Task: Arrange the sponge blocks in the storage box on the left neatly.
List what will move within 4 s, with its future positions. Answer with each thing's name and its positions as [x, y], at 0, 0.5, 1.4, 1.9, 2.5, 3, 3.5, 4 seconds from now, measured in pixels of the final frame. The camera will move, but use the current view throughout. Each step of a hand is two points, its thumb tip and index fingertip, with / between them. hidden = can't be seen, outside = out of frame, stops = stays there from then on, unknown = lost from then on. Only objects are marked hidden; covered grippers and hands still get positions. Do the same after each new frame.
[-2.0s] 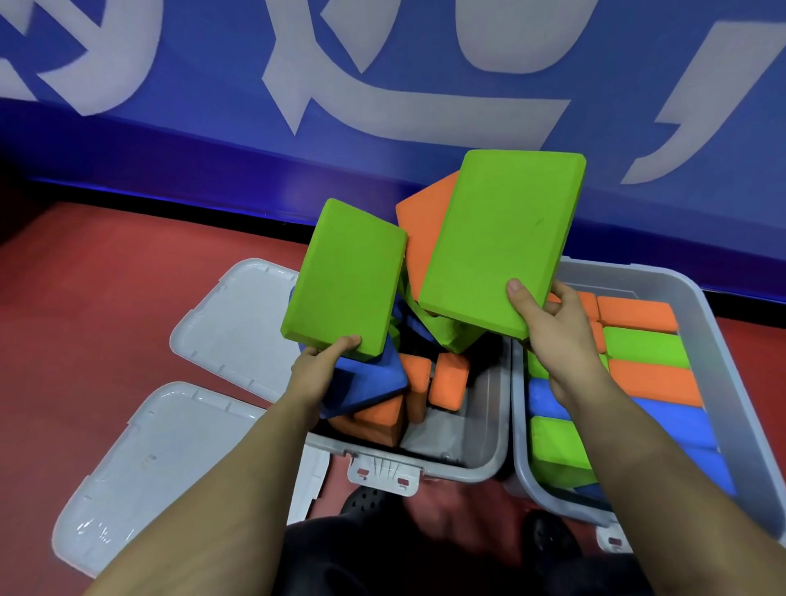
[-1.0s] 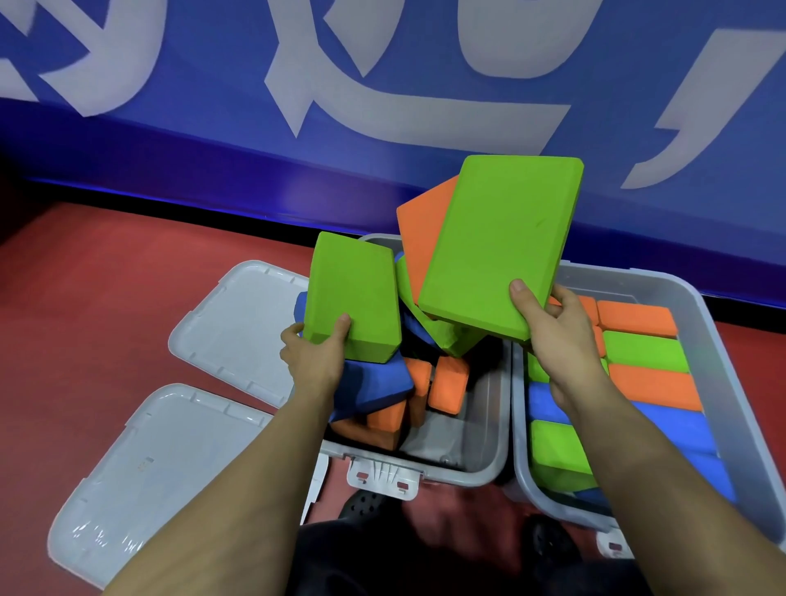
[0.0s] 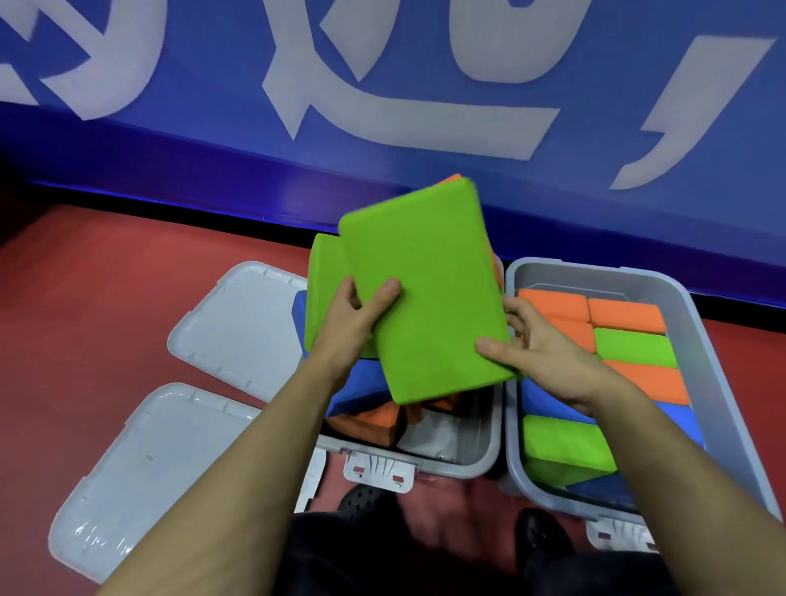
green foam block: [426, 290] [451, 357] [451, 383] [434, 399] [428, 415] [427, 419] [425, 419] [432, 420]
left hand: [403, 286]/[380, 272] [456, 379]/[420, 316] [386, 380]/[398, 310] [377, 369]/[367, 309] [372, 389]/[363, 313] [381, 380]/[371, 308] [387, 366]/[370, 305] [331, 295]/[290, 331]
right hand: [478, 351]/[481, 308] [459, 367]/[460, 298] [437, 383]/[444, 314] [421, 407]/[429, 344] [418, 423]/[426, 373] [413, 424]/[422, 381] [412, 428]/[423, 387] [416, 360]/[437, 349]

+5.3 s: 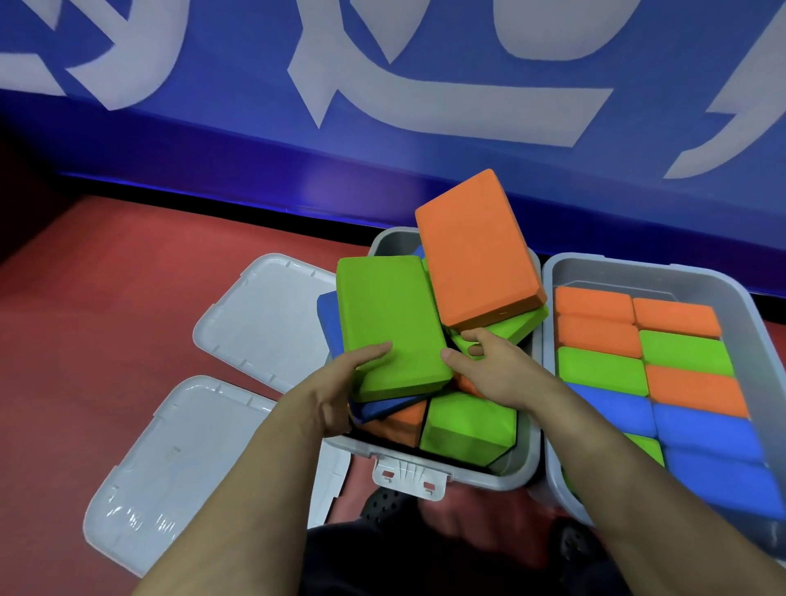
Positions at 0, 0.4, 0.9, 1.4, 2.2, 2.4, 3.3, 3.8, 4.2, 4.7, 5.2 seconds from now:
green foam block: [391, 326] [396, 321] [395, 317] [388, 311] [384, 305] [373, 304] [329, 282] [332, 283] [335, 283] [327, 243] [360, 242]
blue foam block: [356, 381] [363, 370] [380, 381] [387, 382] [370, 388] [361, 391] [308, 339] [316, 331] [313, 329] [294, 318] [344, 331]
left hand: [397, 353]/[391, 358] [394, 335]/[392, 350] [401, 334]/[393, 353] [388, 330]/[389, 342] [378, 330]/[364, 338] [370, 328]/[357, 338] [334, 309]/[315, 322] [338, 309]/[316, 322] [338, 309]/[312, 320] [333, 281]/[316, 291] [357, 286]/[354, 292]
right hand: [442, 349]/[462, 329] [423, 362]/[445, 334] [427, 347]/[447, 314] [427, 333]/[437, 307] [438, 314]/[446, 325] [431, 316]/[430, 327] [408, 373]/[428, 345] [399, 374]/[416, 341] [392, 377]/[410, 335] [452, 290]/[445, 296] [424, 270]/[425, 284]

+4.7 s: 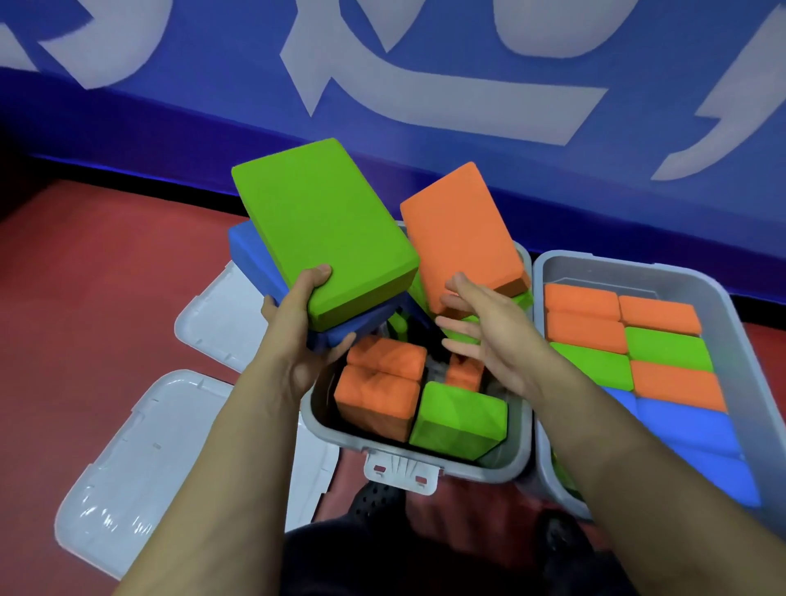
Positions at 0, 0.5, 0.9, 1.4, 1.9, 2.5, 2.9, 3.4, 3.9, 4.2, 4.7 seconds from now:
green foam block: [324, 231] [360, 228] [368, 284] [394, 250] [426, 223] [412, 254] [407, 257] [368, 334] [381, 316] stops
blue foam block: [301, 301] [352, 320] [350, 361] [349, 355] [352, 353] [350, 355] [364, 362] [342, 396] stops
orange foam block: [462, 236] [462, 236] [462, 236] [462, 236] [462, 236] [462, 236] [462, 236] [462, 236] [462, 236] [478, 235] [475, 233]
left hand: [331, 270]/[311, 281] [355, 276]/[350, 282] [308, 297]/[342, 315] [336, 354]/[317, 343] [316, 299]/[308, 328] [314, 340]/[259, 361] [333, 350]/[321, 379] [314, 298]/[311, 329] [390, 256]/[373, 251] [442, 276]/[427, 275] [442, 296]/[420, 302]
right hand: [451, 282]/[442, 288] [425, 260]/[423, 276] [407, 294]/[416, 315] [436, 273]/[432, 290] [468, 271]/[455, 279] [458, 283]/[442, 291] [456, 288]/[443, 296] [410, 358]/[410, 366] [520, 247]/[544, 266] [497, 264]/[525, 276] [500, 266]/[511, 271]

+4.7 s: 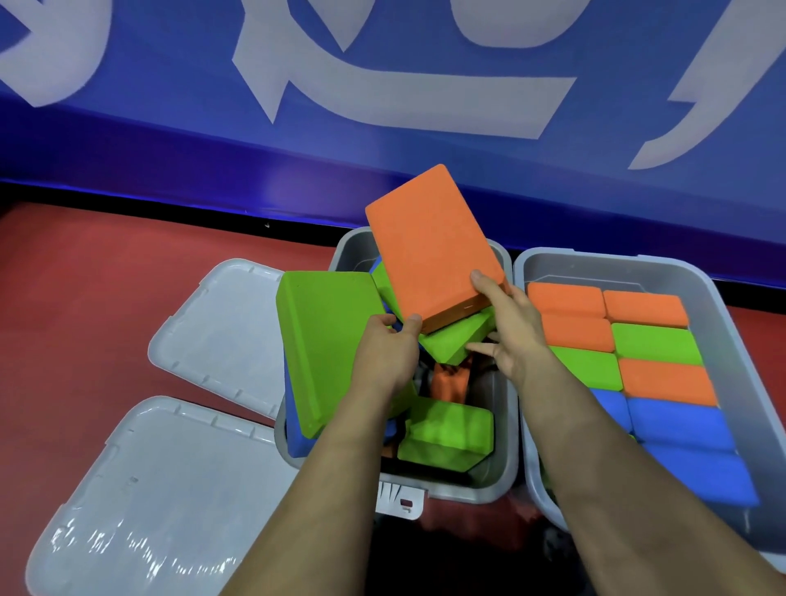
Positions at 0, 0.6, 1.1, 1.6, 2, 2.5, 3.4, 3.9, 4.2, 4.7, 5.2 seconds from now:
orange foam block: [435, 247] [436, 238] [439, 267] [439, 244] [391, 232] [397, 236] [382, 243] [370, 242] [361, 238] [371, 244] [372, 246]
green foam block: [447, 334] [429, 317] [419, 234] stops
blue foam block: [436, 337] [436, 337] [436, 337] [436, 337] [436, 337] [436, 337] [432, 306] [422, 313] stops
orange foam block: [450, 382] [450, 382] [450, 382] [450, 382] [457, 361] [452, 370] [456, 376] [453, 367] [450, 369] [443, 368] [438, 370]
left hand: [413, 311]/[392, 316] [406, 312]/[393, 320] [418, 290]/[400, 325] [398, 287]/[402, 312] [371, 279]/[377, 306] [373, 278]/[381, 305] [364, 275]/[376, 304] [355, 273]/[365, 299] [354, 274]/[362, 299] [359, 277]/[362, 299] [359, 278]/[362, 299]
right hand: [473, 275]/[486, 277] [458, 268]/[462, 281] [467, 281]/[476, 277] [481, 292]/[480, 283] [467, 344]/[481, 302] [456, 353]/[479, 301] [434, 339]/[453, 299] [452, 366]/[460, 300] [435, 359]/[463, 312] [453, 391]/[449, 331] [457, 399]/[437, 335]

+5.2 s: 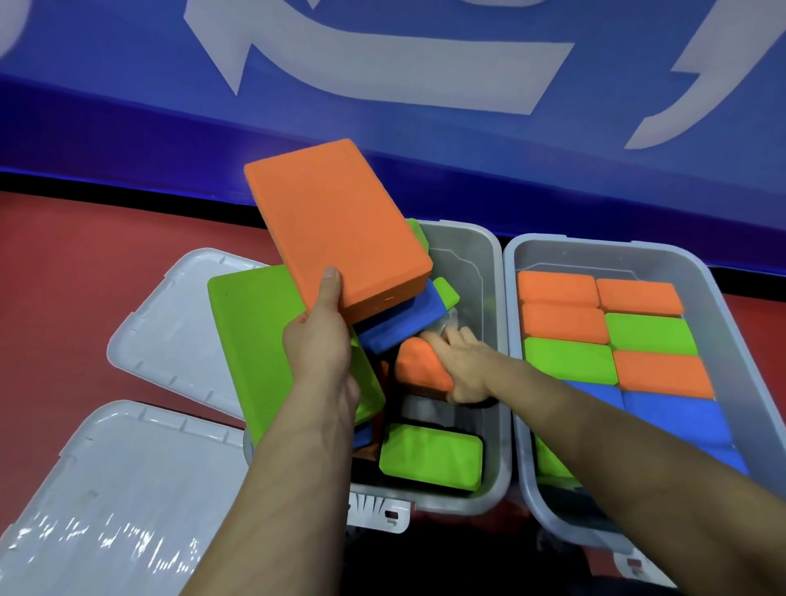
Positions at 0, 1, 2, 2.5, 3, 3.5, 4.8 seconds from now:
orange foam block: [338, 230] [356, 233] [370, 238] [373, 237] [416, 196] [495, 330] [494, 468]
green foam block: [415, 237] [415, 237] [415, 237] [415, 237] [415, 237] [415, 237] [384, 257]
orange foam block: [425, 367] [428, 380] [424, 385] [425, 385] [420, 366] stops
left hand: [334, 269]/[338, 294] [341, 271]/[345, 292] [350, 272]/[352, 295] [354, 271]/[357, 293] [395, 248]/[402, 275] [450, 322]/[422, 343] [385, 255]/[376, 267]
right hand: [445, 399]/[424, 330] [427, 403]/[410, 343] [415, 440]/[410, 357] [417, 434]/[408, 356] [490, 241]/[499, 244] [532, 272]/[556, 267] [386, 255]/[410, 281]

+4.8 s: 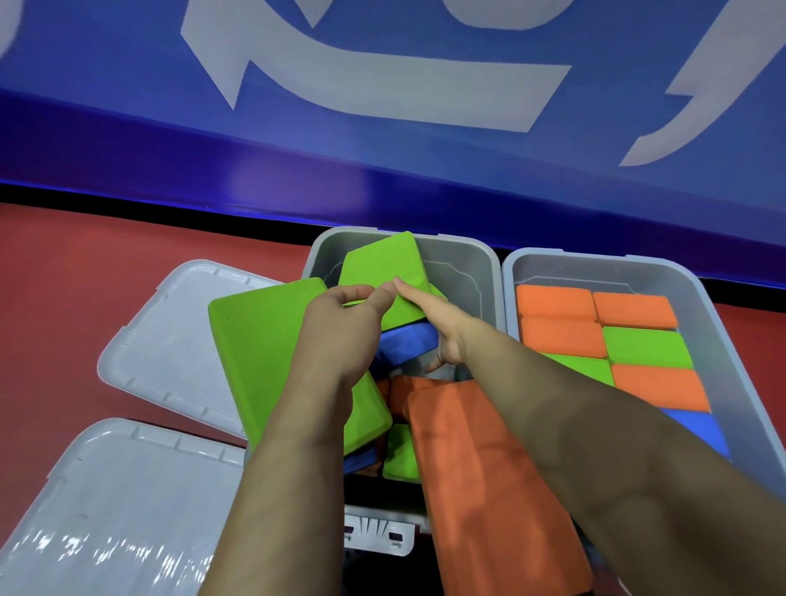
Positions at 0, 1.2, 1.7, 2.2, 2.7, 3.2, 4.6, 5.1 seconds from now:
green foam block: [387, 278] [482, 264] [433, 248] [480, 337] [503, 470] [493, 452] stops
blue foam block: [405, 343] [405, 343] [405, 343] [405, 343] [405, 343] [400, 312] [427, 330] [416, 355]
left hand: [391, 280]/[380, 290] [389, 306]/[382, 318] [422, 267]/[418, 304] [457, 350]/[443, 356] [408, 281]/[387, 299] [397, 297]/[379, 309] [362, 270]/[369, 294] [362, 273]/[369, 299]
right hand: [389, 276]/[410, 298] [490, 278]/[523, 249] [491, 275]/[480, 268] [527, 263]/[527, 258] [473, 352]/[468, 355] [430, 328]/[456, 303] [405, 341]/[412, 301] [413, 370]/[411, 343]

